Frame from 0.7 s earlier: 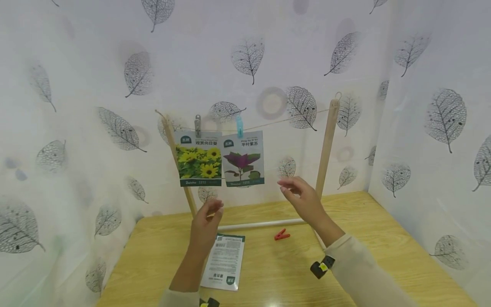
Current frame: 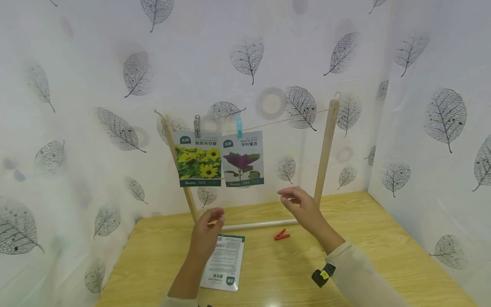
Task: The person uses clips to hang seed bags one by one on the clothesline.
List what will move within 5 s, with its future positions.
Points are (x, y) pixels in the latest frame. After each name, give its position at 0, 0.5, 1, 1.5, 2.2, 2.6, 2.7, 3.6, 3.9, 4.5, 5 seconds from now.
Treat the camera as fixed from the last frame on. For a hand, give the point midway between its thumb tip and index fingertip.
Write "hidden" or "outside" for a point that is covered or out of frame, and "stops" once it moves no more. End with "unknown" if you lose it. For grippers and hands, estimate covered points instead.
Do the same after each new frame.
lavender seed packet: (223, 262) (223, 262) (223, 262) (223, 262) (223, 262) (223, 262) (225, 261) (238, 259) stops
left hand: (223, 214) (225, 221) (226, 229) (226, 234) (230, 246) (230, 254) (230, 257) (229, 265) (228, 269) (233, 273) (238, 272)
right hand: (280, 196) (279, 204) (279, 212) (280, 217) (281, 225) (283, 229) (283, 230) (285, 236) (286, 238) stops

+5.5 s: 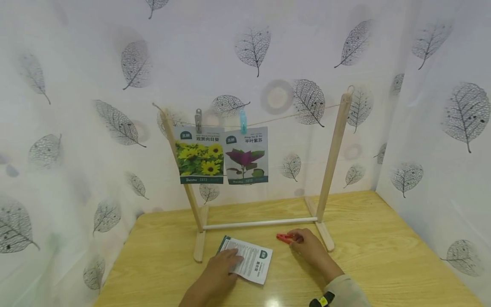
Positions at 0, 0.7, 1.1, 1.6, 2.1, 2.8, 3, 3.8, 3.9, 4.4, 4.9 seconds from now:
lavender seed packet: (244, 259) (245, 254) (245, 249) (245, 245) (244, 239) (239, 233) stops
red clothespin: (285, 238) (287, 236) (287, 236) (287, 235) (287, 231) (288, 225) stops
left hand: (240, 268) (241, 267) (242, 263) (241, 258) (236, 250) (232, 244) (231, 242) (227, 237) stops
right hand: (289, 241) (291, 238) (290, 238) (291, 236) (291, 233) (292, 227) (292, 226) (292, 223) stops

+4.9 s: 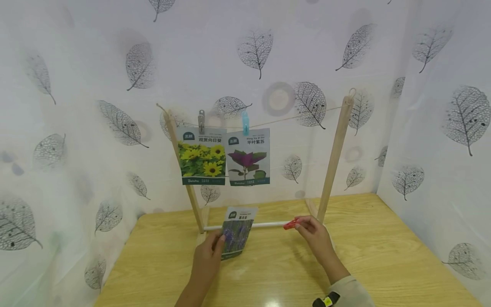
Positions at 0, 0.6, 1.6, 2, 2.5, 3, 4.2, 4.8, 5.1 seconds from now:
lavender seed packet: (237, 232) (237, 231) (240, 231) (241, 230) (242, 231) (245, 233) (248, 230) stops
red clothespin: (291, 224) (294, 223) (297, 221) (299, 220) (300, 218) (301, 212) (308, 199) (312, 192) (313, 188)
left hand: (225, 237) (224, 236) (227, 236) (228, 237) (229, 238) (231, 237) (235, 236) stops
right hand: (296, 224) (297, 221) (299, 219) (302, 218) (303, 216) (306, 211) (313, 198) (317, 190) (317, 187)

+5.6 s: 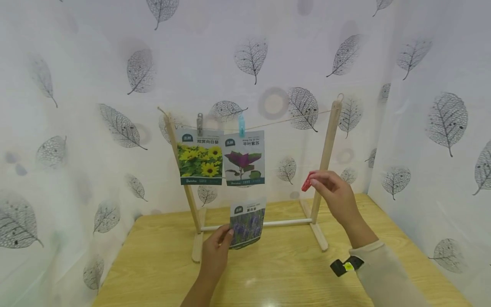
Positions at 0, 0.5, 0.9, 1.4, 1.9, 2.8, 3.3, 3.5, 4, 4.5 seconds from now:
lavender seed packet: (247, 223) (249, 221) (250, 220) (251, 219) (253, 217) (256, 213) (258, 210) (259, 207) (260, 203) (264, 199)
red clothespin: (308, 182) (309, 177) (309, 170) (308, 161) (308, 154) (304, 139) (301, 131) (300, 129) (296, 121) (295, 116)
left hand: (234, 229) (235, 227) (237, 226) (238, 225) (240, 223) (242, 218) (245, 214) (245, 211) (247, 206) (251, 203)
right hand: (311, 180) (312, 174) (312, 167) (311, 159) (311, 151) (306, 135) (303, 124) (302, 122) (297, 115) (298, 112)

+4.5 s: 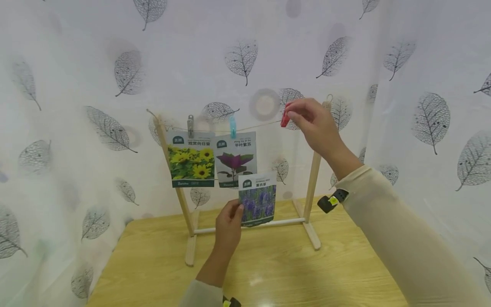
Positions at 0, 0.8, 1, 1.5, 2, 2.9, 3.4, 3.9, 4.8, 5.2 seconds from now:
lavender seed packet: (257, 200) (262, 194) (263, 193) (263, 189) (265, 186) (268, 180) (269, 177) (269, 175) (271, 166) (271, 162)
red clothespin: (286, 117) (285, 114) (285, 113) (284, 112) (282, 114) (280, 119) (278, 120) (277, 122) stops
left hand: (244, 204) (249, 199) (250, 196) (250, 195) (251, 192) (254, 186) (254, 182) (253, 179) (255, 171) (254, 167)
right hand: (288, 113) (286, 107) (286, 107) (284, 105) (281, 107) (279, 111) (277, 112) (276, 113) stops

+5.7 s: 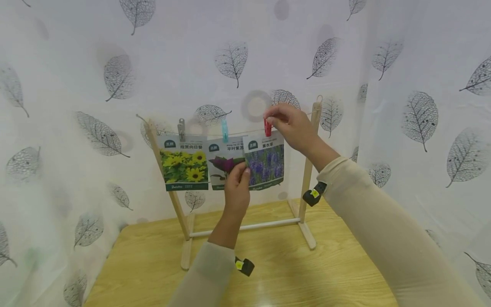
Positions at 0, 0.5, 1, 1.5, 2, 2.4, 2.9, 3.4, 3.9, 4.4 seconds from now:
left hand: (248, 166) (247, 164) (248, 166) (247, 171) (246, 173) (244, 176) (241, 179) (238, 186) (235, 194) (233, 200)
right hand: (267, 118) (267, 118) (266, 117) (266, 119) (266, 117) (271, 114) (277, 121) (280, 132) (282, 147) (279, 159)

